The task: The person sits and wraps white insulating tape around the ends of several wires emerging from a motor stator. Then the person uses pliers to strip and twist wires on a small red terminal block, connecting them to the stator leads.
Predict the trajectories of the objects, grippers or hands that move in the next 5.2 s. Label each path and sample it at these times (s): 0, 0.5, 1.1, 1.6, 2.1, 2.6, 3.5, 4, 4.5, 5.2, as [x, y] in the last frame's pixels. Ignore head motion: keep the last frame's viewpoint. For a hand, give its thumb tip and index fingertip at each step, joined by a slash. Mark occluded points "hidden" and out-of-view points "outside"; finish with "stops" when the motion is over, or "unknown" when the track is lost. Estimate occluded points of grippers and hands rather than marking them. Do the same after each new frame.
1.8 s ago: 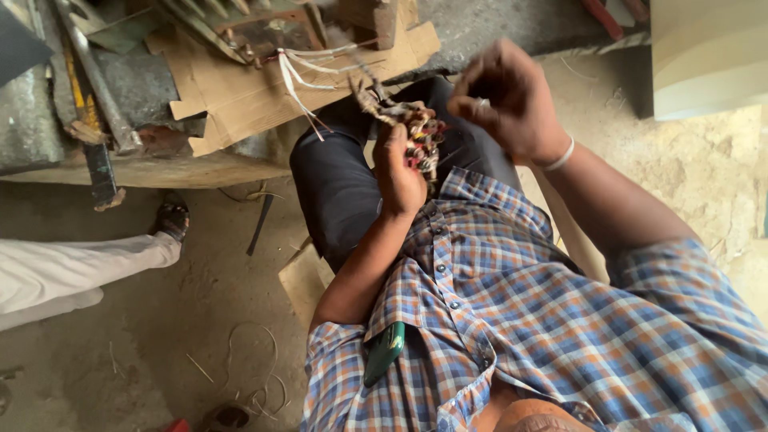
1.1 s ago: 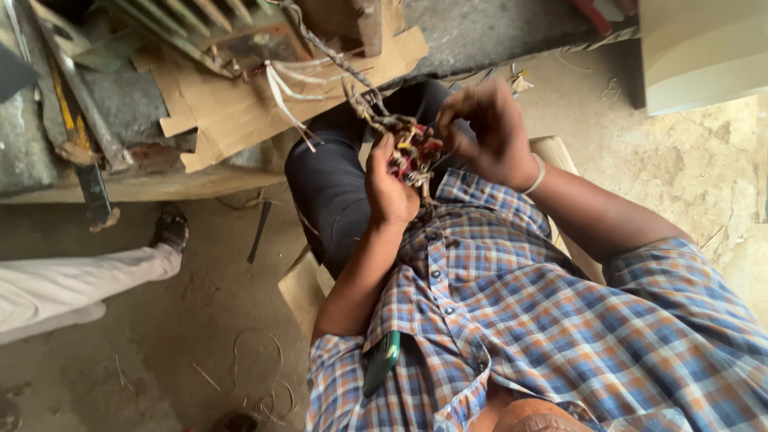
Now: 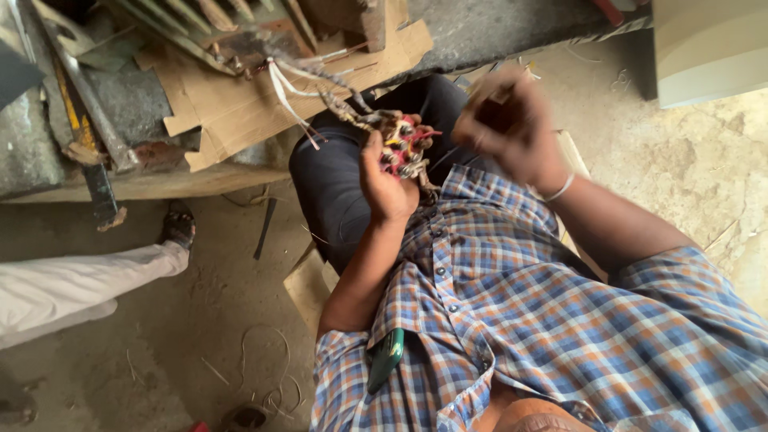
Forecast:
left hand: [371, 135]/[397, 115] [375, 133]/[405, 116] [384, 133]/[404, 117] [376, 131]/[402, 116] [380, 131]/[405, 116] [381, 132]/[403, 115] [384, 128]/[402, 115] stops

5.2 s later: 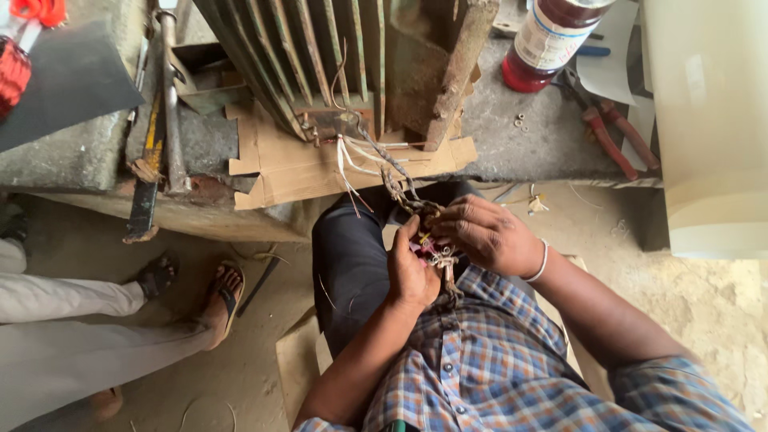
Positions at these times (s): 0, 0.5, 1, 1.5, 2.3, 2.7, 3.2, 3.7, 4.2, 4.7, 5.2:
right hand: [448, 244]/[439, 227] [451, 233]/[442, 213] [443, 238]/[438, 221] [538, 128]/[537, 114] [436, 252]/[426, 237] [443, 260]/[437, 243] [443, 243]/[442, 237] [451, 237]/[454, 200] [442, 251]/[450, 231] [449, 241]/[450, 203] [448, 243]/[442, 224]

